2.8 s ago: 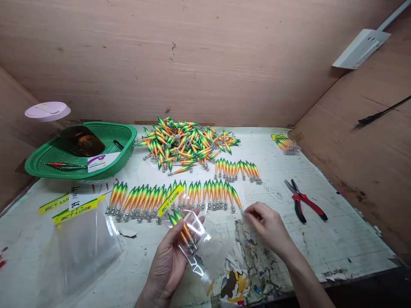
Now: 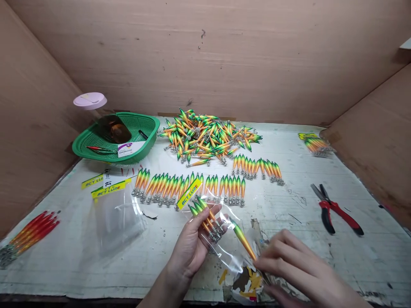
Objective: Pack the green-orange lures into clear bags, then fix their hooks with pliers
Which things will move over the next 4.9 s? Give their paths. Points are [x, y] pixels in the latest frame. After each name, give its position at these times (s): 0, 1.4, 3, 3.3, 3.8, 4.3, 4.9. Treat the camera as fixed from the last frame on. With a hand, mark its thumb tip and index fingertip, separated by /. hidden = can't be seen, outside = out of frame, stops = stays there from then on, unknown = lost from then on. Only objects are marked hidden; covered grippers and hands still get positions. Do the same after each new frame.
clear bag with yellow header: [208, 222] [208, 223] [206, 222] [209, 224] [211, 226] [208, 246] [206, 254]
green-orange lure: [244, 242] [216, 210] [211, 213] hidden hidden hidden hidden
green-orange lure: [243, 190] [243, 190] hidden [220, 216] [224, 220] [218, 237] [218, 239]
left hand: [209, 209]/[212, 204] [210, 214]/[214, 204] [206, 209]/[208, 200] [210, 211]/[213, 204] [221, 217]/[223, 215] [209, 277]/[183, 227] [207, 281]/[187, 229]
right hand: [268, 280]/[256, 273] [251, 231]/[239, 226] unknown

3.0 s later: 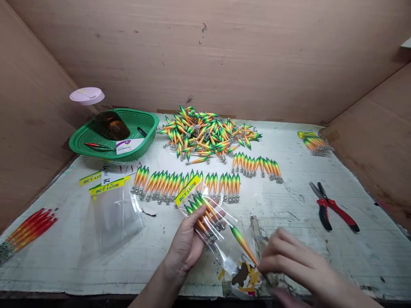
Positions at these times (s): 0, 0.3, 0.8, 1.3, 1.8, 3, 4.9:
clear bag with yellow header: [207, 219] [210, 220] [212, 221] [208, 236] [206, 234] [209, 240] [322, 144]
green-orange lure: hidden [220, 213] [224, 217] [218, 234] [217, 234] [219, 243] hidden
left hand: [206, 207]/[208, 197] [210, 209]/[213, 201] [221, 214]/[223, 212] [209, 273]/[183, 224] [207, 276]/[186, 226] [191, 274]/[197, 281] unknown

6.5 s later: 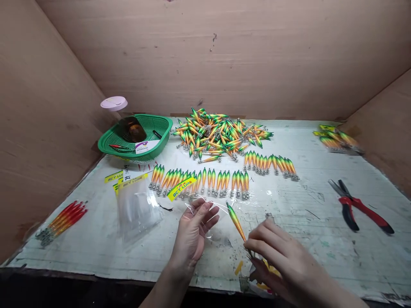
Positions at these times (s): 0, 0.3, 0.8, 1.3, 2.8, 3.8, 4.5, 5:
clear bag with yellow header: [199, 210] [194, 212] [208, 207] [213, 208] [207, 214] [209, 220] [211, 219] [214, 222]
green-orange lure: [236, 222] [240, 247] [221, 207] [220, 211] [204, 214] hidden hidden hidden
green-orange lure: [247, 182] [247, 182] [247, 182] [247, 182] hidden [207, 217] hidden hidden
green-orange lure: [242, 182] [242, 182] [242, 182] [242, 182] [242, 182] [242, 182] [259, 262] [220, 215]
left hand: [211, 203]/[201, 201] [203, 200]/[194, 199] [217, 208]/[216, 201] [205, 203]/[214, 197] [199, 200]/[208, 194] [204, 206]/[211, 199] [207, 204]/[212, 199] [214, 210]/[222, 207]
right hand: [259, 255]/[245, 257] [263, 279]/[253, 282] [246, 241]/[228, 227] [252, 239]/[237, 234] unknown

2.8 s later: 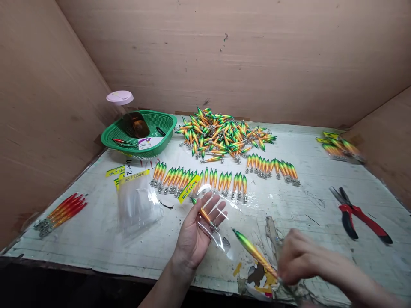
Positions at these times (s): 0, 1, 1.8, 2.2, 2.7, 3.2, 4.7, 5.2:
clear bag with yellow header: [207, 214] [209, 221] [211, 219] [214, 223] [210, 225] [210, 221] [211, 222] [213, 224]
green-orange lure: [245, 187] [245, 187] [261, 265] [223, 216] [212, 218] hidden hidden hidden
green-orange lure: [240, 185] [240, 185] [240, 185] [240, 185] [240, 184] [259, 270] [216, 214] hidden
green-orange lure: [235, 184] [235, 184] [235, 184] [235, 184] [235, 184] [235, 184] hidden [228, 220]
left hand: [200, 200]/[210, 194] [206, 206]/[212, 199] [209, 204]/[214, 199] [215, 210]/[223, 207] [210, 210]/[213, 204] [210, 209]/[214, 202] [213, 210]/[212, 201] [216, 212]/[219, 203]

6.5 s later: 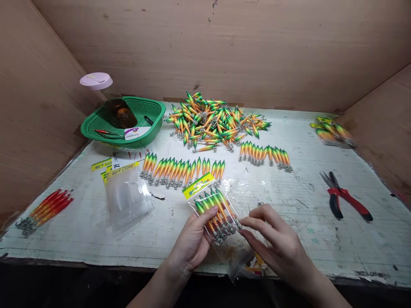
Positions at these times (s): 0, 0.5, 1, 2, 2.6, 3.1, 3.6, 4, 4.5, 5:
clear bag with yellow header: [213, 214] [256, 208] [256, 205] [254, 203] [255, 203] [254, 203] [253, 206] [258, 204] stops
green-orange lure: [227, 206] [268, 211] [265, 204] [262, 203] [263, 204] [263, 204] [261, 206] [265, 205] [265, 210] [265, 209]
left hand: [220, 206]/[223, 202] [271, 210]/[265, 209] [260, 232]/[245, 213] [250, 230]/[239, 213] [253, 231]/[241, 213] [254, 230]/[241, 213] [242, 227]/[236, 212] [242, 229]/[250, 239] [237, 224]/[243, 232] [239, 218]/[241, 225]
right hand: [248, 228]/[242, 228] [268, 233]/[263, 234] [263, 225]/[262, 235] [263, 241]/[260, 243] [251, 238]/[244, 239] [251, 240]/[243, 244] [377, 251]/[366, 247] [279, 244]/[263, 238] [280, 241]/[267, 240] [276, 228]/[270, 230]

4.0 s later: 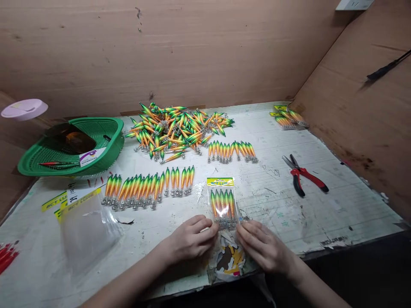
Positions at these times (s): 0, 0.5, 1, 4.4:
clear bag with yellow header: [223, 205] [224, 208] [225, 207] [287, 112]
clear bag with yellow header: [89, 230] [89, 230] [89, 230] [79, 208]
left hand: [213, 235]/[223, 242] [209, 230]/[216, 237] [210, 223]/[214, 230] [94, 206]/[85, 208]
right hand: [246, 241]/[233, 238] [248, 237]/[236, 239] [245, 223]/[241, 228] [251, 159]/[253, 154]

